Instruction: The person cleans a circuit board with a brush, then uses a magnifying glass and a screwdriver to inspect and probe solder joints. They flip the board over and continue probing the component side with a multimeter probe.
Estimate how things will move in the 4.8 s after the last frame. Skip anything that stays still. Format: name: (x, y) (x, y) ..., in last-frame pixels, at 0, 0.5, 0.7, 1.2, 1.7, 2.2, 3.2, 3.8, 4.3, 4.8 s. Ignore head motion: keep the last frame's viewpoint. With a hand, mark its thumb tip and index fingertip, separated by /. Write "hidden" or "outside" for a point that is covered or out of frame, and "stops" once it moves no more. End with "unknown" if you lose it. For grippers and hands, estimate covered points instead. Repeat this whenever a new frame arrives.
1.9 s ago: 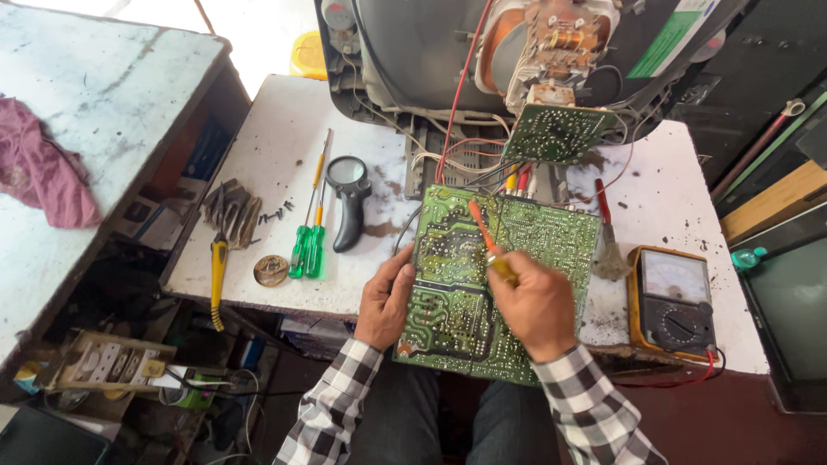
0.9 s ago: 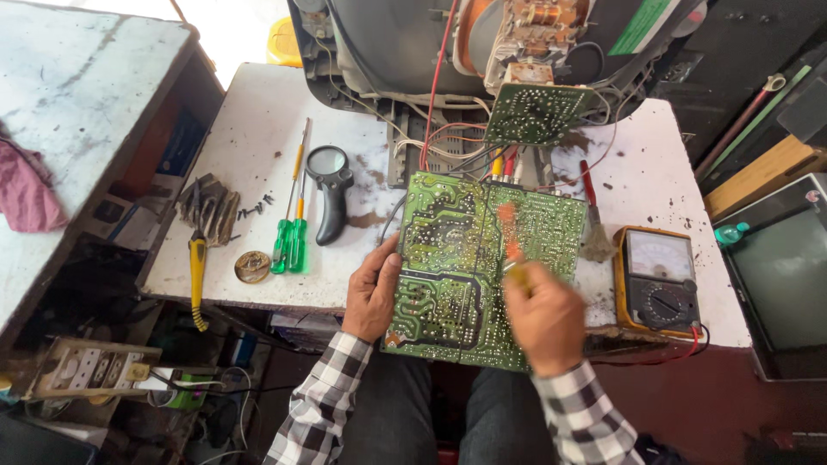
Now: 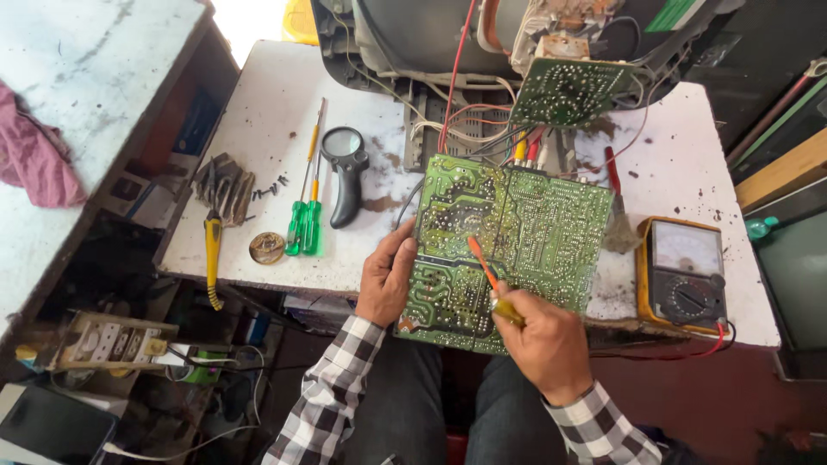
orange toothbrush: (487, 267) (502, 276) (505, 277) (506, 255) (502, 236) (473, 231) (499, 196) (476, 223) (481, 203) (458, 253)
yellow screwdriver: (508, 311) (521, 321) (523, 318) (518, 294) (516, 273) (490, 265) (510, 231) (492, 259) (494, 239) (473, 281)
right hand: (512, 287)/(521, 288) (520, 304)/(528, 310) (521, 299)/(530, 313) (508, 289)/(512, 289) (495, 276)/(496, 270) (480, 259)/(486, 245) (482, 236)/(492, 248) (478, 245)/(492, 260) (479, 241)/(485, 243) (477, 272)/(482, 262)

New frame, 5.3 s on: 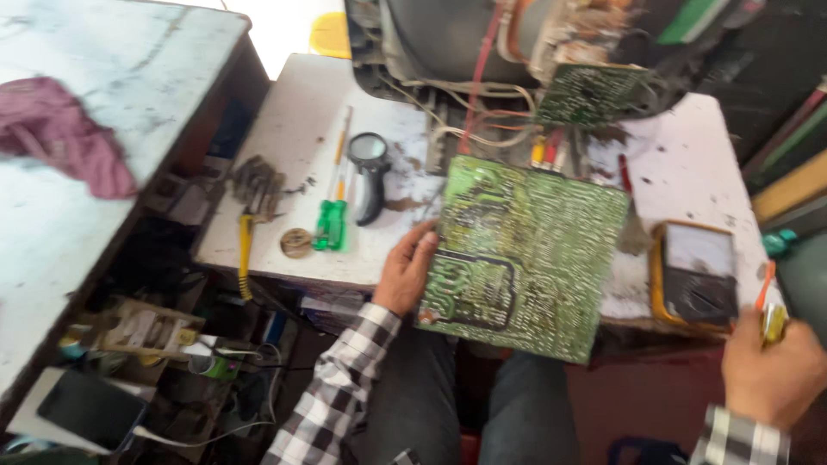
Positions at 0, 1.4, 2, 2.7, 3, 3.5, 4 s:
main TV circuit board: (522, 256) (524, 252) (523, 252) (561, 270) (560, 277) (534, 321) (624, 258)
yellow screwdriver: (773, 325) (766, 297) stops
left hand: (431, 238)/(435, 223) (448, 157)/(470, 183) (454, 142)/(483, 168) (469, 170)/(511, 199) (480, 157)/(509, 191) (468, 216)/(494, 242) (479, 254)/(437, 157)
right hand: (744, 321)/(752, 339) (626, 273)/(614, 260) (617, 271)/(605, 255) (668, 296)/(644, 288) (650, 290)/(659, 281) (613, 343)/(633, 332) (781, 325)/(717, 273)

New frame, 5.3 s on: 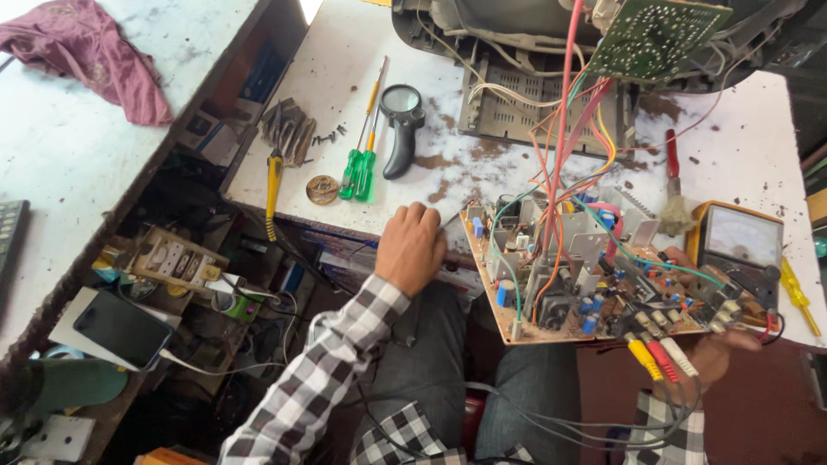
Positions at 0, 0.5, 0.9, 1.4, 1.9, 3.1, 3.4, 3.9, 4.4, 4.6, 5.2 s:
main TV circuit board: (601, 278) (559, 260) (536, 223) (527, 227) (536, 226) (531, 231) (526, 239) (528, 252) (532, 268) (530, 269) (520, 254)
beige cable with connector: (514, 97) (514, 97) (514, 97) (514, 97) (514, 97) (514, 97) (506, 98) (526, 121) (513, 120) (513, 122) (517, 115)
black power cord: (446, 223) (425, 199) stops
left hand: (440, 238)/(430, 223) (458, 256)/(450, 184) (465, 288)/(473, 184) (468, 284)/(447, 187) (467, 284)/(447, 190) (452, 119)/(452, 104) (474, 107)/(473, 102) (490, 163)/(497, 155) (464, 164)/(472, 153) (456, 172)/(466, 162) (452, 163)/(461, 159)
right hand: (740, 335)/(703, 272) (649, 320)/(648, 269) (586, 309)/(617, 250) (617, 170)/(618, 169) (607, 142)/(623, 140) (632, 241)/(627, 239) (637, 255)/(625, 254) (635, 255)/(622, 259) (639, 268)/(623, 274) (638, 269)/(623, 276) (629, 264)/(615, 269)

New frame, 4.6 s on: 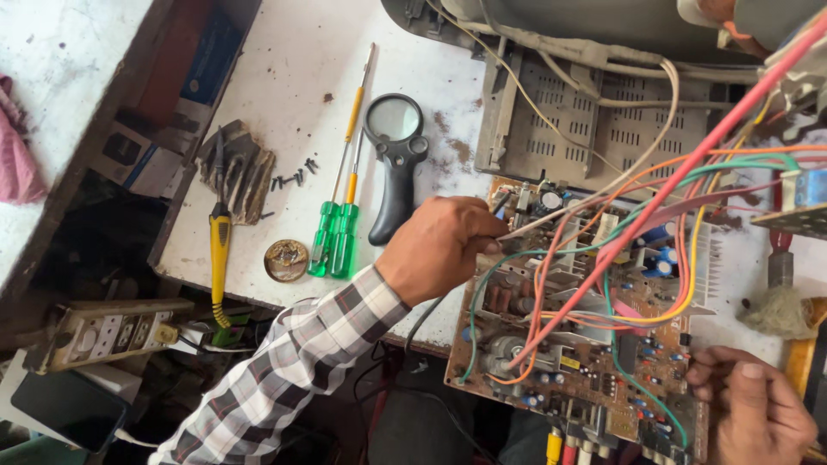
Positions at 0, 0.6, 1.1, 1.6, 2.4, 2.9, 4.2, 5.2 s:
main TV circuit board: (581, 329) (572, 321) (574, 317) (577, 318) (589, 308) (610, 328) (627, 319) (597, 298)
beige cable with connector: (594, 198) (594, 187) (598, 186) (601, 184) (595, 188) (571, 185) stops
left hand: (490, 244)/(506, 230) (483, 233)/(498, 226) (494, 234)/(498, 225) (477, 230)/(502, 226) (495, 247)/(505, 236) (474, 370)/(480, 329) (470, 380)/(495, 301) (495, 370)/(465, 265)
right hand: (749, 367)/(719, 364) (740, 371)/(712, 365) (740, 369)/(714, 365) (741, 368)/(715, 364) (749, 370)/(725, 355) (675, 459)/(744, 384) (728, 446)/(766, 392) outside

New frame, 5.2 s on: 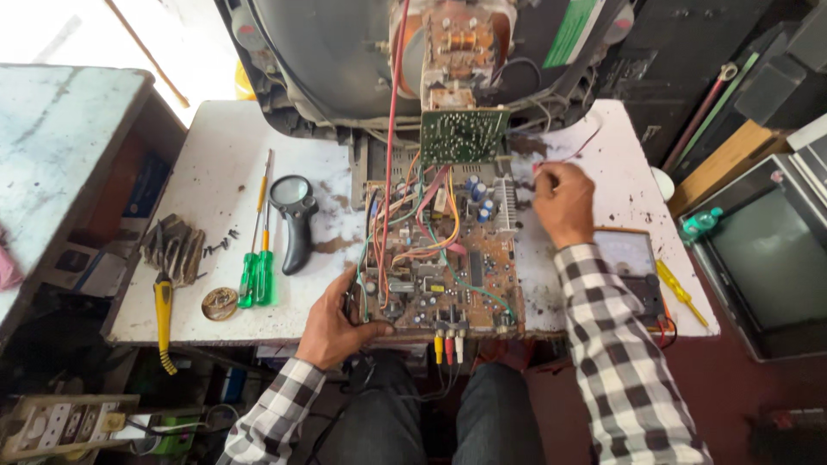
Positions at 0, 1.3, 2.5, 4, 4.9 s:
main TV circuit board: (439, 265) (442, 261) (437, 262) (449, 228) (449, 220)
thin red wire: (585, 142) (566, 158) stops
left hand: (388, 331)/(354, 267) (377, 328)/(360, 263) (367, 337)/(361, 278) (384, 291)/(378, 246) (390, 291)/(364, 250)
right hand: (540, 178)/(537, 177) (505, 333)/(524, 282) (517, 330)/(521, 282) (528, 277)/(529, 230) (518, 272)/(527, 222)

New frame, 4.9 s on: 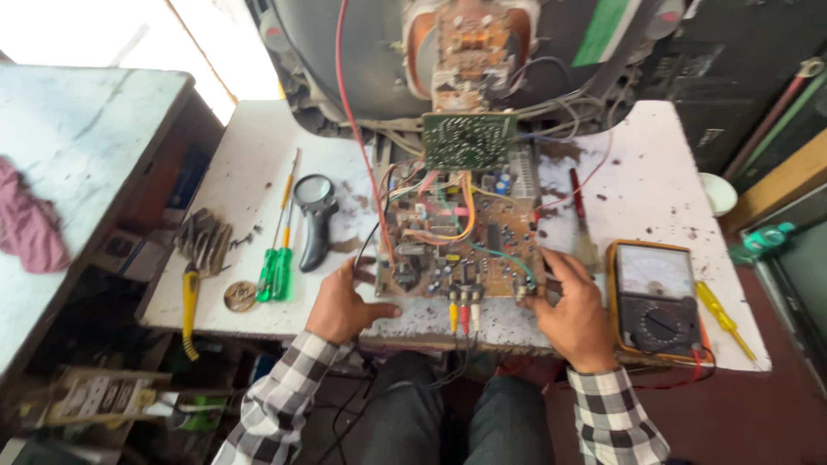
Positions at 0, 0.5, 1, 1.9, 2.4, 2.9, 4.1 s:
main TV circuit board: (459, 239) (454, 216) (453, 224) (452, 222) (451, 222) (451, 222) (458, 220)
left hand: (395, 308)/(373, 264) (400, 276)/(383, 253) stops
right hand: (529, 298)/(541, 245) (530, 272)/(537, 226) (538, 214)/(538, 207) (536, 203)/(537, 200) (532, 202)/(533, 199) (530, 202)/(533, 200) (537, 205)/(538, 201)

